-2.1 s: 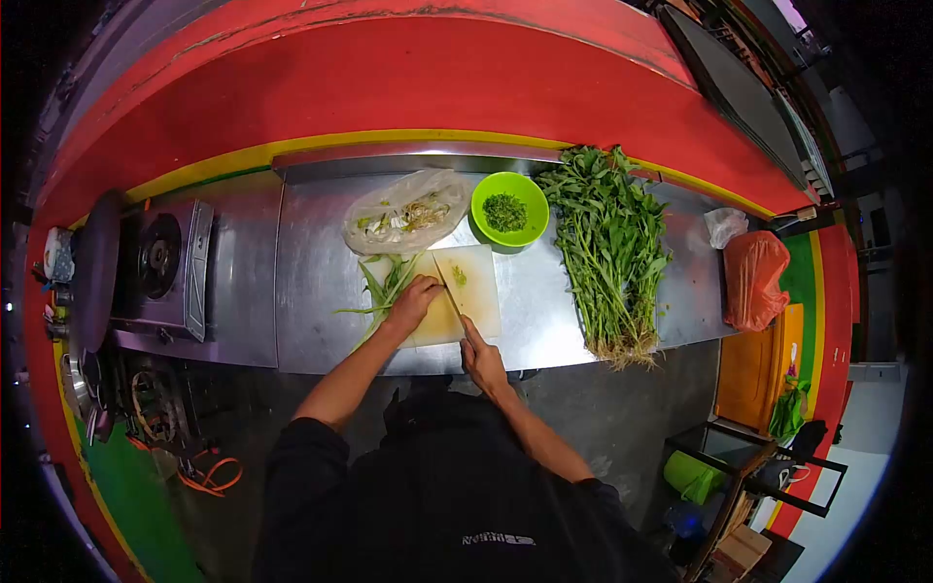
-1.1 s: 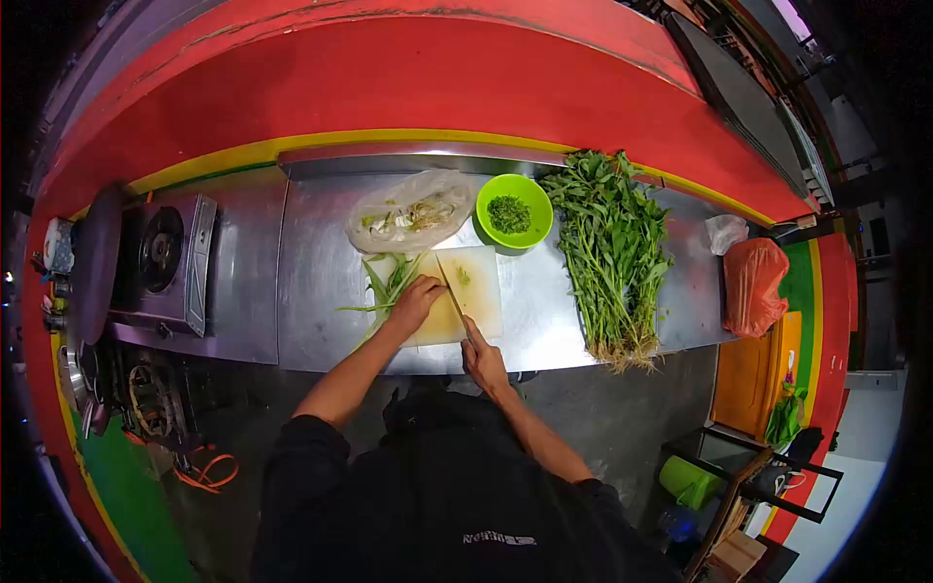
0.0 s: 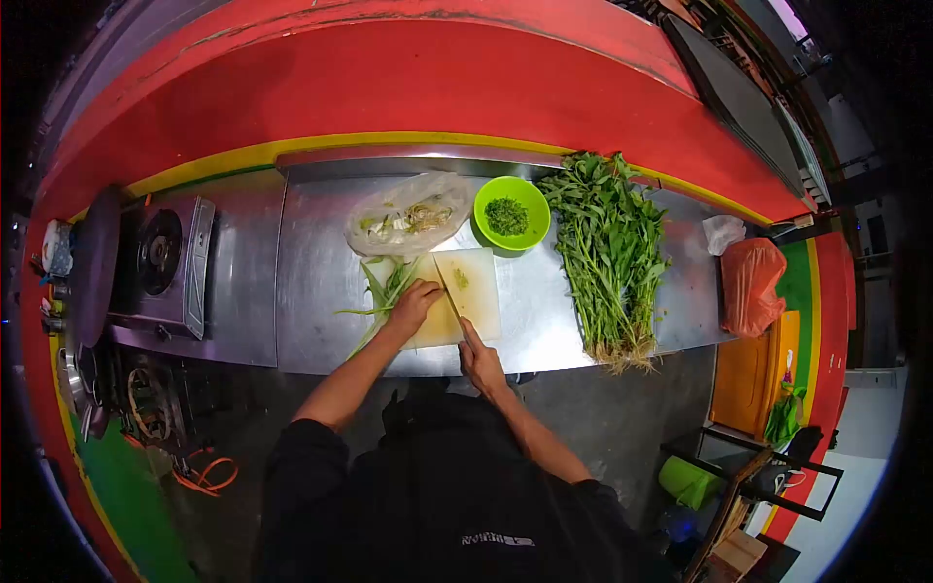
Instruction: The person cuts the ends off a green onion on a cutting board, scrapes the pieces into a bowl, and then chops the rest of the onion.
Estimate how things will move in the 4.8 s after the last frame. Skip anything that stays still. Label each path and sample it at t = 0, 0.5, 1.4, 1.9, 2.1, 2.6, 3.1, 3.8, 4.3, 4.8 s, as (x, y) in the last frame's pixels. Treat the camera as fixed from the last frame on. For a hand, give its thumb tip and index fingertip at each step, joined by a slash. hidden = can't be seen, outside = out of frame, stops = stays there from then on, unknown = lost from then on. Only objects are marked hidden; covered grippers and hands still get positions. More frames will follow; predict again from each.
right hand: (463, 340)/(465, 313) (463, 337)/(471, 310) (464, 339)/(468, 332) (463, 334)/(468, 331) (464, 339)/(470, 338) (460, 336)/(470, 337) (466, 344)/(474, 349) (463, 330)/(472, 335) (471, 339)/(476, 342) (463, 343)/(470, 344)

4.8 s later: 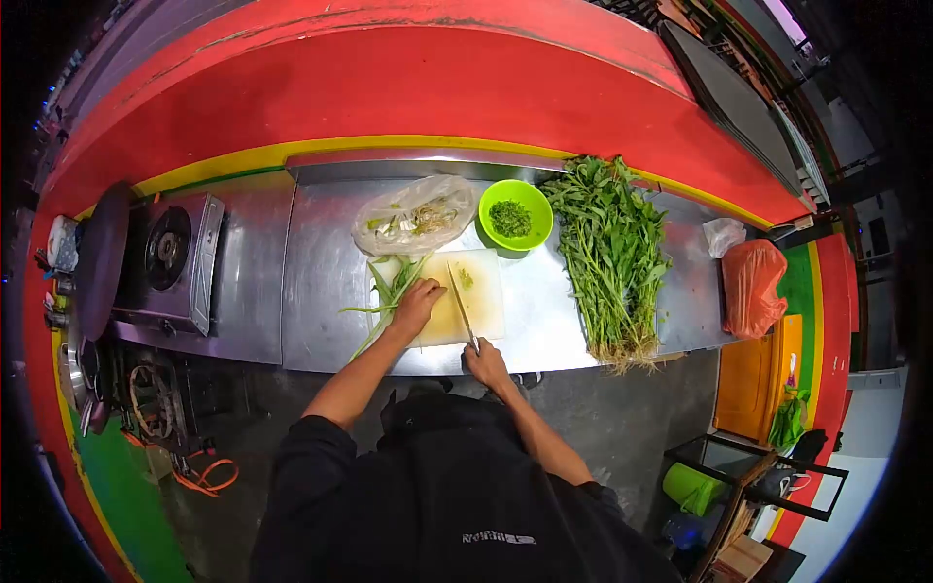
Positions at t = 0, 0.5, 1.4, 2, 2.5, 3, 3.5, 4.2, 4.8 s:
green onion stalk: (394, 308) (393, 307) (396, 312) (405, 330) (400, 322) stops
right hand: (468, 342)/(475, 343) (465, 335)/(473, 347) (473, 335)/(475, 349) (480, 347)/(480, 362) stops

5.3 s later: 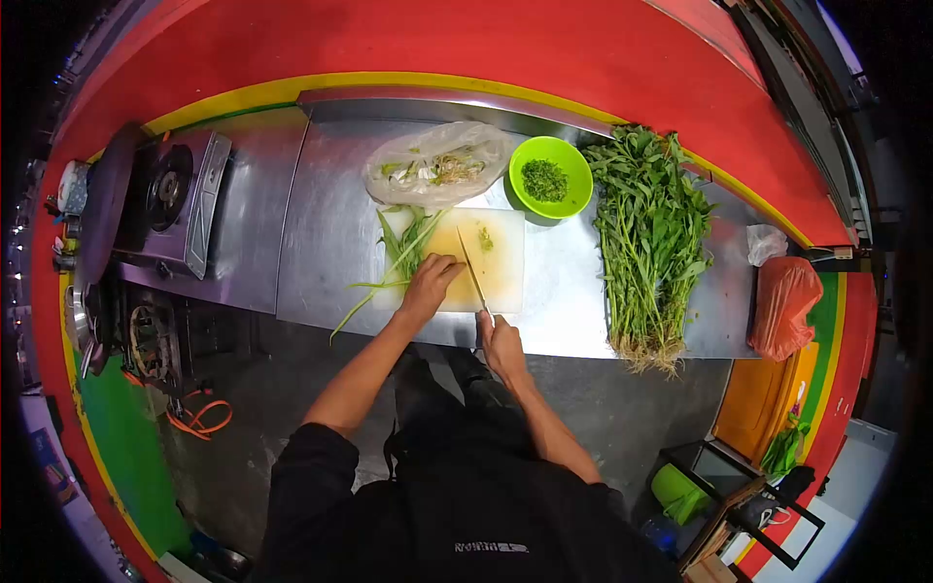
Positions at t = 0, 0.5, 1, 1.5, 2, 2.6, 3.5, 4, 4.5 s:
right hand: (483, 309)/(489, 326) (482, 311)/(490, 325) (483, 308)/(490, 325) (479, 296)/(487, 311) (478, 303)/(487, 317) (477, 305)/(487, 318) (472, 293)/(483, 309) (474, 304)/(483, 318) (475, 304)/(485, 318)

